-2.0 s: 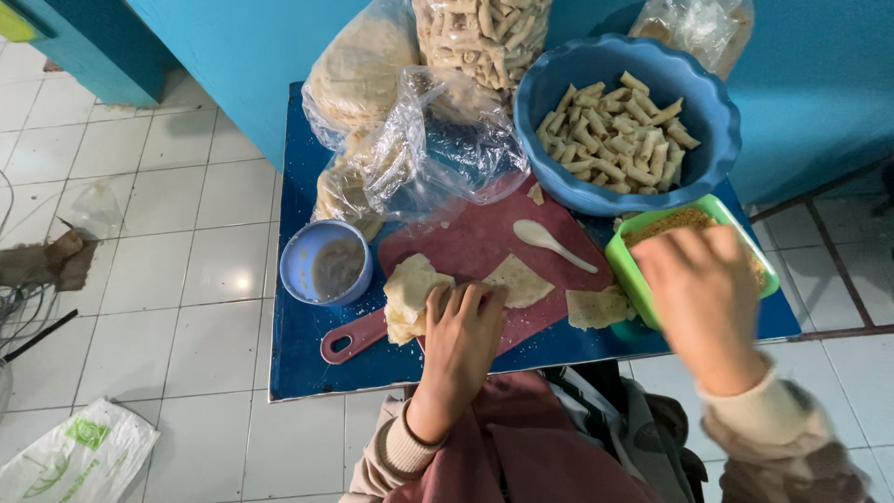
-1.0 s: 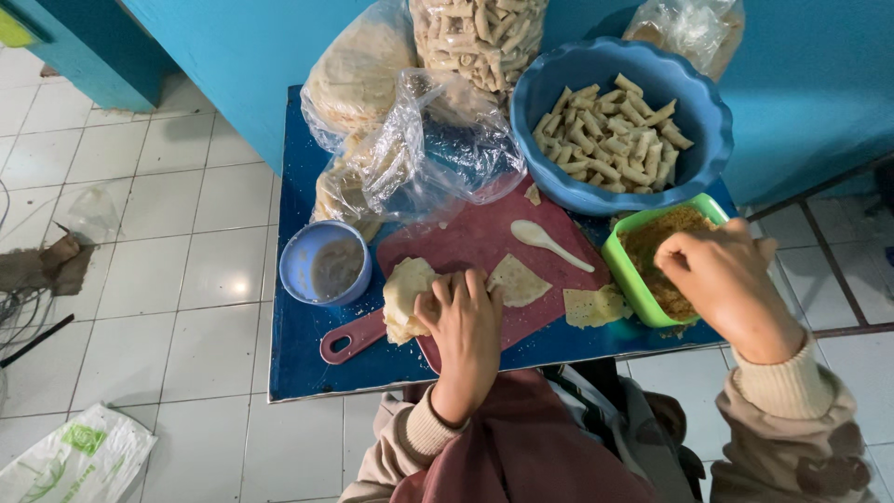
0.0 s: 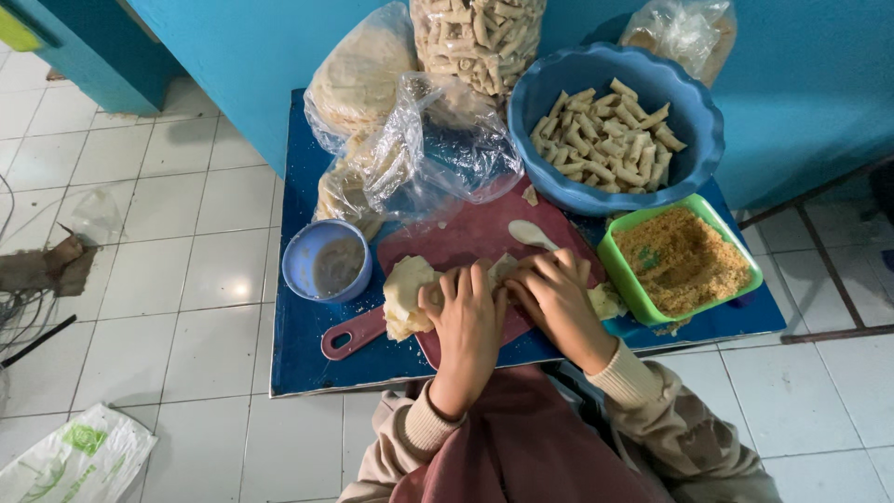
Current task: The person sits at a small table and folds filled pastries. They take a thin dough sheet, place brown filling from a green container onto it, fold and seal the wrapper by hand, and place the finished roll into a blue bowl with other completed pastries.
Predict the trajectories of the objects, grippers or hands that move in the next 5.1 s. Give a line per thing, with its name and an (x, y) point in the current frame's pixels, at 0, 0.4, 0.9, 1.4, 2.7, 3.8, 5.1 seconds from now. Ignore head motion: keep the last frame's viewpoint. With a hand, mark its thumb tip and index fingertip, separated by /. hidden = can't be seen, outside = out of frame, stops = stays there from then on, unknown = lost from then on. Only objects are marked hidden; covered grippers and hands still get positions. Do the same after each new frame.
stack of dough sheets: (408, 296) (408, 296) (408, 296) (408, 296) (408, 296) (408, 296) (429, 292)
left hand: (504, 291)/(486, 267) (501, 294)/(493, 267) (496, 302)/(504, 278) (500, 292)/(494, 277) (501, 277)/(497, 275) (495, 288)/(503, 264) (421, 292)/(400, 275)
right hand: (512, 289)/(507, 277) (536, 280)/(542, 268) (529, 285)/(532, 269) (518, 297)/(511, 278) (516, 282)/(518, 270) (525, 278)/(518, 259) (511, 270)/(512, 253)

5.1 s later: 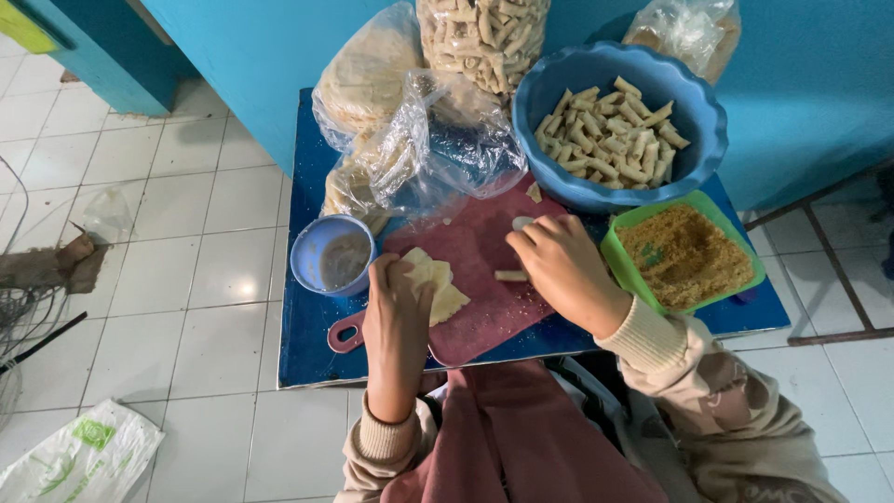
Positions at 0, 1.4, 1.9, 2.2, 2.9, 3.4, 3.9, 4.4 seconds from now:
white plastic spoon: (524, 224) (524, 224) (524, 224) (527, 226) (534, 230) (532, 231) (530, 245) (538, 239)
stack of dough sheets: (434, 286) (427, 281) (440, 290) (446, 288) (458, 284) (435, 289) (438, 288) (416, 290)
thin dough wrapper: hidden hidden (467, 272) (503, 264) (524, 271) stops
left hand: (427, 286)/(406, 268) (395, 261)/(391, 253) (413, 266)/(409, 266) (414, 270)/(408, 273) (449, 278)/(418, 244) (407, 273)/(400, 262) (415, 269)/(403, 243) (510, 299)/(518, 273)
right hand: (516, 264)/(517, 247) (448, 274)/(450, 259) (486, 260)/(489, 256) (512, 235)/(522, 233) (554, 245)/(539, 219) (545, 243)/(544, 227) (557, 264)/(541, 244) (557, 257)/(545, 239)

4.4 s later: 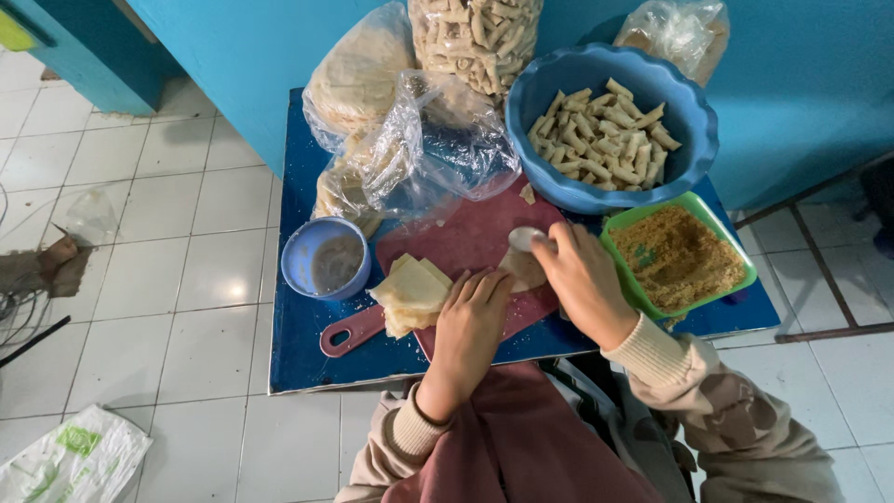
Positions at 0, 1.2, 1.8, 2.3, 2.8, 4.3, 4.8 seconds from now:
left hand: (503, 302)/(511, 276) (492, 304)/(501, 279) (485, 299)/(491, 280) (495, 289)/(479, 281) (489, 288)/(488, 272) (498, 284)/(486, 267) (501, 288)/(496, 271)
right hand: (550, 260)/(538, 241) (551, 262)/(535, 246) (631, 254)/(645, 251) (640, 273)/(644, 271) (656, 265)/(655, 270) (538, 279)/(542, 268) (522, 277)/(527, 264)

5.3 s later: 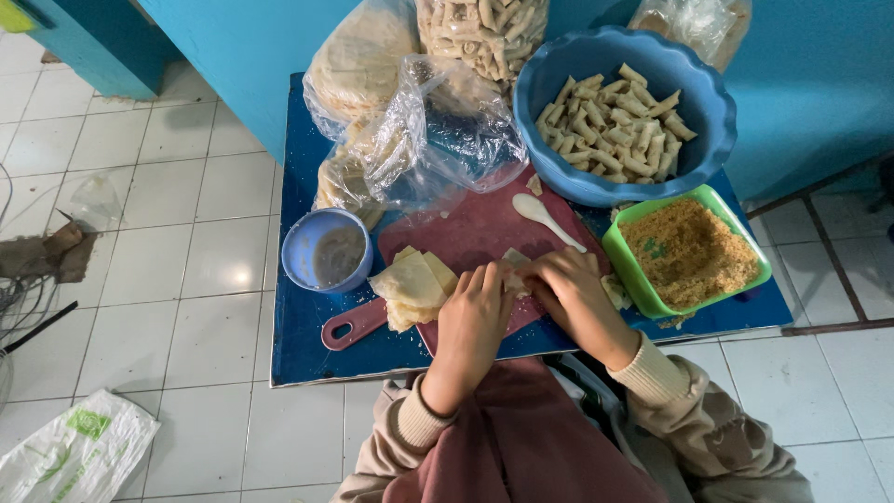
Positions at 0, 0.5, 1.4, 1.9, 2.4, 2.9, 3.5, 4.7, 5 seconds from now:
left hand: (513, 294)/(504, 271) (506, 292)/(506, 284) (511, 273)/(509, 267) (505, 297)/(519, 262) (510, 283)/(508, 276) (509, 288)/(508, 278) (506, 281)/(506, 271) (498, 276)/(498, 263) (502, 282)/(505, 251)

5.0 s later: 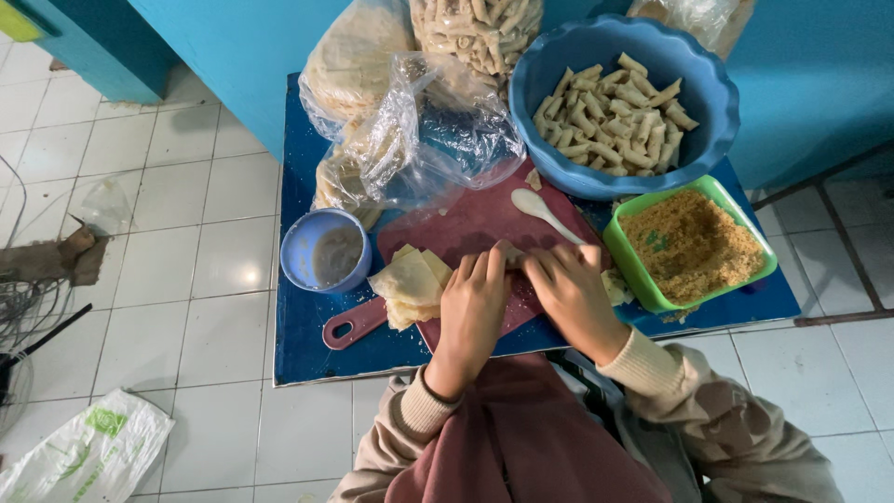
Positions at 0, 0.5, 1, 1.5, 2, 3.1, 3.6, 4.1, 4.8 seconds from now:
stack of dough sheets: (409, 285) (409, 285) (435, 279) (436, 280) (400, 299) (400, 299) (400, 299) (400, 299) (416, 319)
thin dough wrapper: hidden hidden hidden hidden (478, 263) (460, 265) (479, 288) (486, 295) (469, 295)
left hand: (502, 275)/(505, 244) (481, 279)/(489, 229) (408, 283)/(404, 258) (419, 263)/(412, 255) (458, 282)/(437, 264) (463, 285)/(458, 274) (469, 301)/(470, 292) (464, 306)/(465, 298) (402, 314)/(393, 316)
right hand: (532, 277)/(522, 258) (528, 269)/(515, 232) (513, 251)/(518, 238) (561, 192)/(562, 140) (494, 272)/(502, 256) (472, 285)/(467, 266) (488, 283)/(483, 283) (509, 278)/(502, 276) (479, 292)/(481, 283)

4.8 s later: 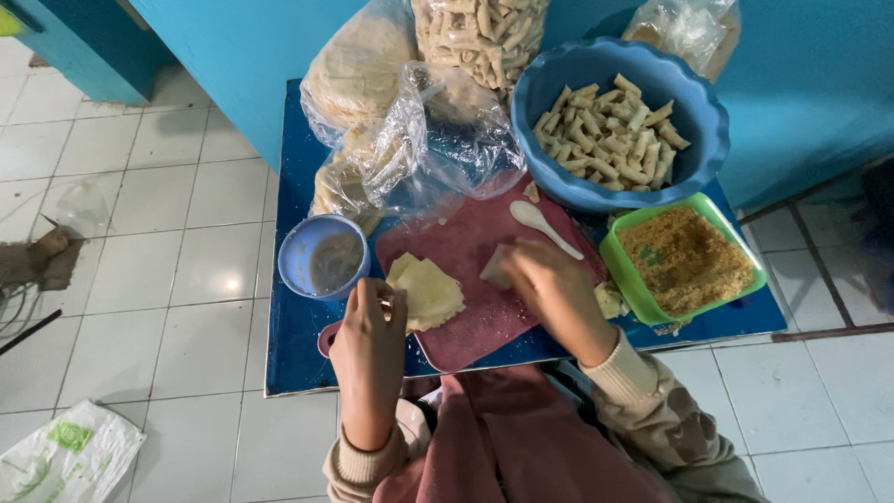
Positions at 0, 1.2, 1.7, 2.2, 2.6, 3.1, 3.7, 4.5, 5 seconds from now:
white plastic spoon: (541, 225) (485, 263) (485, 259) (499, 255) stops
stack of dough sheets: (425, 292) (359, 313) stops
thin dough wrapper: (497, 267) (473, 286) (473, 286) (473, 286) (473, 286) (473, 286) (473, 286) (461, 286) (469, 286)
left hand: (398, 295)/(385, 298) (466, 315)/(471, 282) (465, 315)/(469, 285) (460, 315)/(461, 293) (453, 297)/(437, 284) (453, 292)/(441, 285) (451, 293)/(442, 280) (466, 300)/(444, 282) (459, 293)/(451, 274)
right hand: (512, 263)/(516, 248) (505, 279)/(489, 258) (505, 280)/(495, 255) (513, 260)/(507, 238) (518, 275)/(524, 271) (620, 311)/(622, 295) (614, 280)/(623, 290) (478, 293)/(469, 280) (494, 277)/(495, 268)

